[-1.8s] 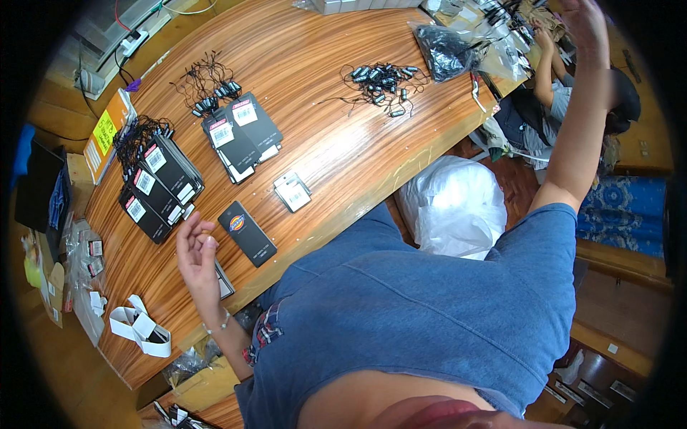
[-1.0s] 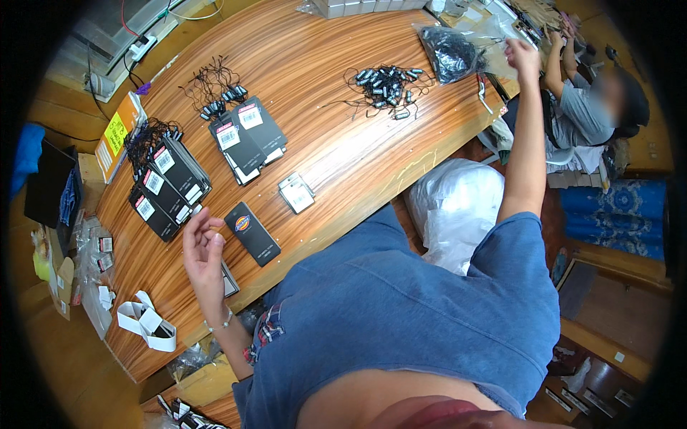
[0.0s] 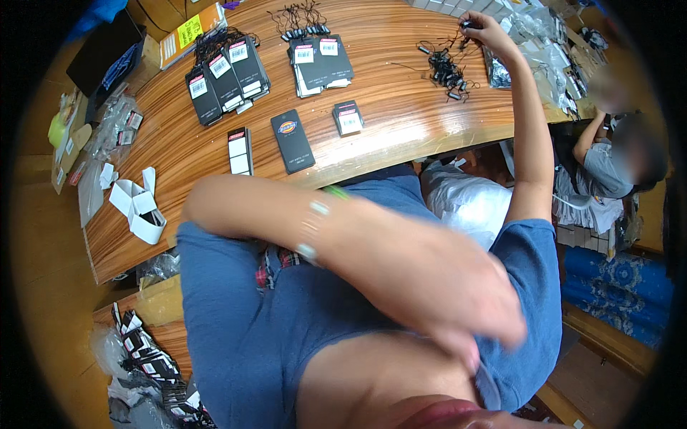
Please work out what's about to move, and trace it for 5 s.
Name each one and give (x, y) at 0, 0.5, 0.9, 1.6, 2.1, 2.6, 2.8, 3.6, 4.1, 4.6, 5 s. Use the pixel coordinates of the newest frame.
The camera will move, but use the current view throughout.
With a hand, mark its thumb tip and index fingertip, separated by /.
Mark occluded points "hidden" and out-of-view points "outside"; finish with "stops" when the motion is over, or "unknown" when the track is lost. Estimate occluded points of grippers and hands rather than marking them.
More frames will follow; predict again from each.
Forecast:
black Dickies hang tag: (292, 140) (292, 140) (292, 140) (292, 140) (291, 143) (293, 140) (323, 132) (318, 135) (378, 119) (364, 104) (363, 137)
small barcode tag with red stripe: (348, 118) (348, 118) (348, 118) (348, 118) (350, 116) (337, 113) (322, 118) (316, 125) (378, 109) (363, 94) (365, 130)
black string tag fastener: hidden hidden hidden hidden hidden hidden hidden (444, 60) (387, 63) (352, 83) (354, 85)
pile of black string fasteners: (448, 66) (433, 66) stops
left hand: (453, 363)/(484, 335) outside (348, 340)/(370, 324) (295, 137)/(285, 108) (288, 140)/(275, 114) (281, 124)/(281, 111) (313, 123)/(306, 106) (308, 126)/(302, 108) (371, 109)/(375, 98) (353, 97)/(356, 83) (362, 128)/(368, 119)
right hand: (459, 31)/(458, 27) (449, 39)/(447, 38) (428, 80)/(426, 79) (352, 121)/(346, 96) (350, 114)/(348, 102) (338, 111)/(332, 90) (330, 115)/(328, 86) (444, 50)/(442, 47) (403, 60)/(407, 56) (369, 81)/(363, 81) (354, 95)/(337, 102)

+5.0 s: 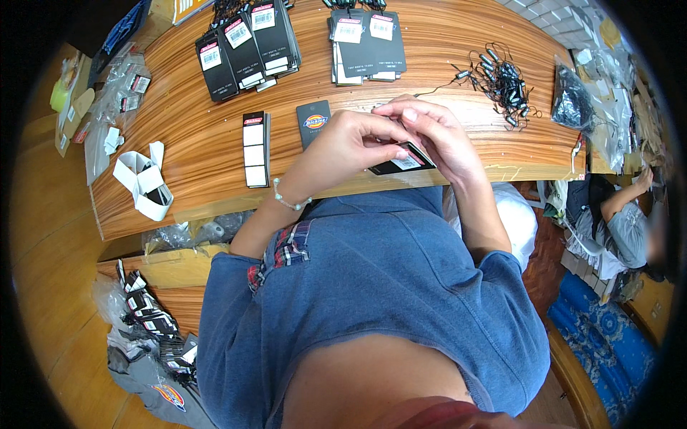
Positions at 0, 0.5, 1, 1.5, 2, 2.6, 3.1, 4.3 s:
black Dickies hang tag: (403, 160) (400, 162) (386, 168) (329, 77) (334, 76) (337, 77) (340, 68) (300, 51)
small barcode tag with red stripe: (408, 159) (403, 161) (390, 168) (333, 66) (334, 67) (338, 67) (339, 62) hidden
black string tag fastener: (408, 98) (410, 103) (412, 107) (362, 74) (346, 108) (344, 106) (341, 98) (350, 82)
left hand: (405, 154)/(414, 143) (396, 160)/(405, 150) (389, 167)/(398, 158) (321, 65)/(319, 44) (334, 69)/(322, 43) (338, 75)/(333, 52) (335, 77)/(334, 55) (329, 78)/(344, 56)
right hand: (405, 111)/(382, 111) (383, 116)/(365, 114) (440, 74)/(433, 59) (375, 66)/(369, 56) (357, 60)/(361, 56) (356, 64)/(362, 58) (355, 62)/(360, 57) (365, 50)/(351, 38)

